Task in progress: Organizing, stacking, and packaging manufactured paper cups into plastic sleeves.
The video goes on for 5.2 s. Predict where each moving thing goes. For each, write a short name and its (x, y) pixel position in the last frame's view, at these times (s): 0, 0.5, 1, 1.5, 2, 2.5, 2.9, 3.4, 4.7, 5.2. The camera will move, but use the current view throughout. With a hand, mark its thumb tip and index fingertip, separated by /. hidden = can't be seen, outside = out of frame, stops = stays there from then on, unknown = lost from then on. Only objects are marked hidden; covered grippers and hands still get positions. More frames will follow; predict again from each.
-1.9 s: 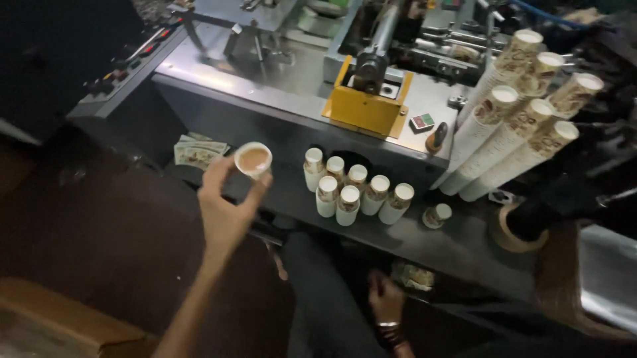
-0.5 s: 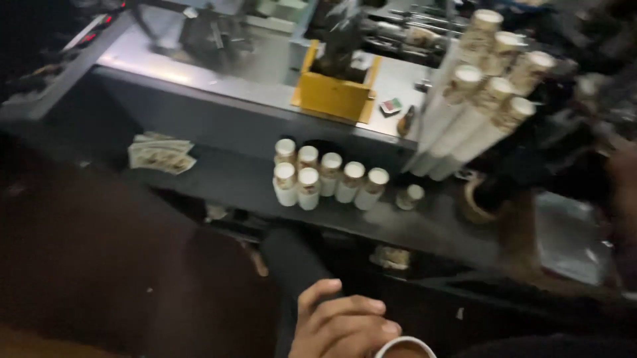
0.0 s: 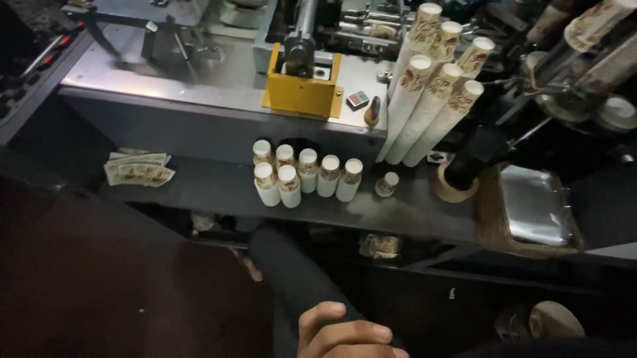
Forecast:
paper cup of tea: (385, 328) (388, 335) (390, 343) (352, 328) (351, 325) (367, 328) hidden hidden (360, 327) (344, 329)
long stack of paper cups: hidden hidden (405, 254) (461, 220) (426, 149) (460, 148) (410, 145) (391, 163) (407, 142) (410, 125)
left hand: (397, 355)/(401, 357) (391, 350)/outside (383, 335)/(383, 335) (332, 338)/(340, 307) (332, 325)/(340, 301) (355, 323)/(355, 304) (370, 332)/(367, 327) (362, 324)/(367, 335) (363, 318)/(347, 308) (336, 325)/(331, 304)

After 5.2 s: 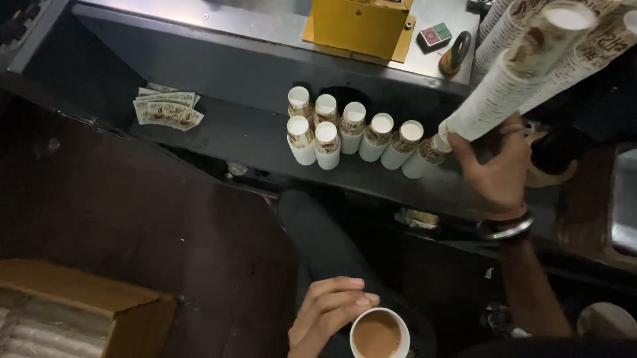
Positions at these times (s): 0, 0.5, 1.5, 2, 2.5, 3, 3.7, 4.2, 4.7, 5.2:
paper cup of tea: (379, 335) (405, 352) hidden hidden (427, 357) (339, 328) (350, 327) (347, 324) (369, 335) (377, 355)
long stack of paper cups: (510, 82) (478, 174) (501, 146) (493, 163) stops
short stack of paper cups: hidden hidden (450, 172) (450, 172) (455, 168) (518, 179) (473, 197) (517, 195) (400, 194) (349, 154)
left hand: (370, 330)/(366, 301) (415, 339)/(395, 327) outside (416, 357)/outside (428, 352)/(417, 347) (339, 336)/(330, 298) (352, 343)/(344, 300) (357, 334)/(345, 298) (379, 343)/(362, 298) (374, 352)/(366, 335)
right hand: (452, 139)/(481, 108) (465, 181)/(497, 150) (479, 163)/(513, 127) (472, 176)/(499, 154) (447, 177)/(483, 148) (487, 190)/(518, 165) (449, 211)/(479, 199) (480, 197)/(516, 174) (388, 206)/(411, 188) (349, 178)/(362, 162)

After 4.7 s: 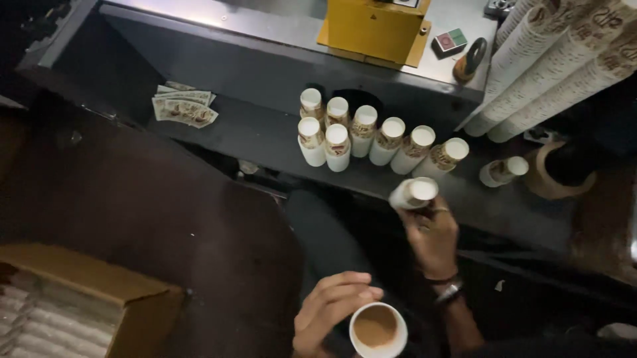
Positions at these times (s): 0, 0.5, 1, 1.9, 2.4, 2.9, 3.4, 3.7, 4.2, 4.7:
paper cup of tea: (377, 330) (386, 348) outside outside (425, 357) outside outside outside outside outside
long stack of paper cups: (503, 171) (503, 171) (503, 171) outside hidden hidden hidden hidden hidden hidden
tall stack of paper cups: (567, 92) (567, 92) (567, 92) (567, 92) (607, 99) (534, 155) (522, 137) (582, 122) (561, 146) outside
short stack of paper cups: (414, 194) (362, 152) stops
left hand: (387, 339)/(372, 294) (383, 345)/(375, 328) outside outside outside/(411, 318) (432, 349)/(418, 325) outside/(422, 351) outside/(424, 355) outside outside
right hand: (401, 207)/(425, 190) (362, 177)/(376, 161) (381, 192)/(383, 174) (600, 112)/outside (568, 120)/outside (481, 184)/(511, 159) (467, 177)/(493, 150) (488, 171)/(513, 148) (482, 170)/(506, 149) (546, 168)/(579, 152)

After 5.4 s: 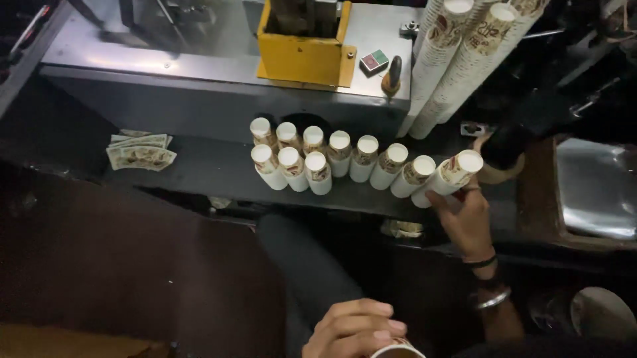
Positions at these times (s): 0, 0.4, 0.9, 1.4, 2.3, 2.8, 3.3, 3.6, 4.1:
paper cup of tea: (397, 350) (377, 343) (381, 344) (389, 329) (414, 337) (382, 332) (364, 329) (358, 328) (359, 326)
tall stack of paper cups: (448, 178) (451, 178) (481, 166) (480, 192) (443, 157) stops
short stack of paper cups: (413, 176) (413, 176) (413, 176) (413, 176) (413, 176) (413, 176) (413, 176) (413, 176) (401, 191)
short stack of paper cups: hidden hidden (435, 190) (435, 190) (438, 189) (420, 205) (343, 184) (334, 184) (334, 184)
left hand: (392, 356)/(388, 342) (371, 347)/(366, 320) (372, 347)/(372, 319) (374, 331)/(367, 298) (418, 334)/(407, 352) (399, 318)/(385, 331) (354, 333)/(351, 312) (335, 339)/(348, 306) (342, 337)/(345, 301)
right hand: (429, 193)/(453, 170) (440, 189)/(461, 166) (461, 183)/(487, 150) (461, 202)/(478, 183) (434, 185)/(451, 154) (405, 254)/(423, 231) (346, 203)/(359, 181) (401, 203)/(424, 191) (392, 209)/(414, 190)

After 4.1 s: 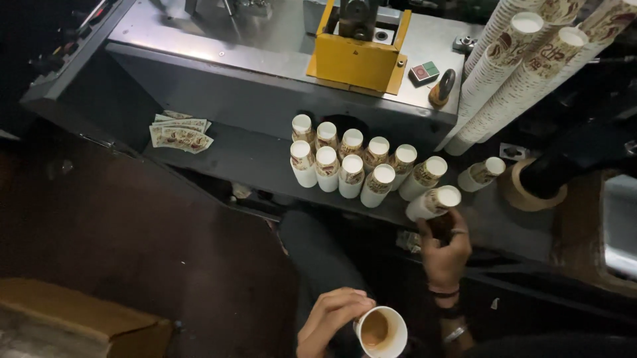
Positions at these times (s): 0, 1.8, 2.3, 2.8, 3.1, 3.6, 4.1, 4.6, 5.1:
paper cup of tea: (381, 331) hidden hidden hidden (392, 268) (407, 273) (423, 289) (445, 317) hidden
short stack of paper cups: (433, 203) (384, 190) stops

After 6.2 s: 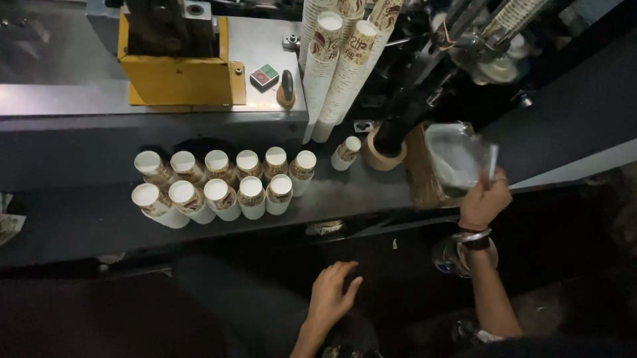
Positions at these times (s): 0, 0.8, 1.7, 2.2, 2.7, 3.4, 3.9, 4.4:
short stack of paper cups: (279, 194) (279, 194) (279, 194) (279, 194) (279, 194) (279, 194) (279, 194) (290, 236)
bunch of clear plastic sleeves: (462, 157) (303, 277) (278, 333) (275, 314) (223, 325) (238, 303) (248, 284) (276, 272)
single clear plastic sleeve: hidden hidden hidden hidden (316, 296) (255, 353) (293, 297) hidden
left hand: (360, 279)/(354, 264) (316, 264)/(338, 256) (277, 338)/(279, 339) (280, 314)/(286, 310) (261, 313)/(260, 305) (273, 307)/(275, 308) (287, 295)/(285, 295) (267, 235)/(270, 235)
right hand: (478, 168)/(478, 171) (337, 316)/(333, 302) (288, 279)/(273, 278) (277, 285)/(272, 278) (336, 235)/(336, 259) (289, 286)/(292, 306) (301, 281)/(300, 281) (291, 217)/(293, 203)

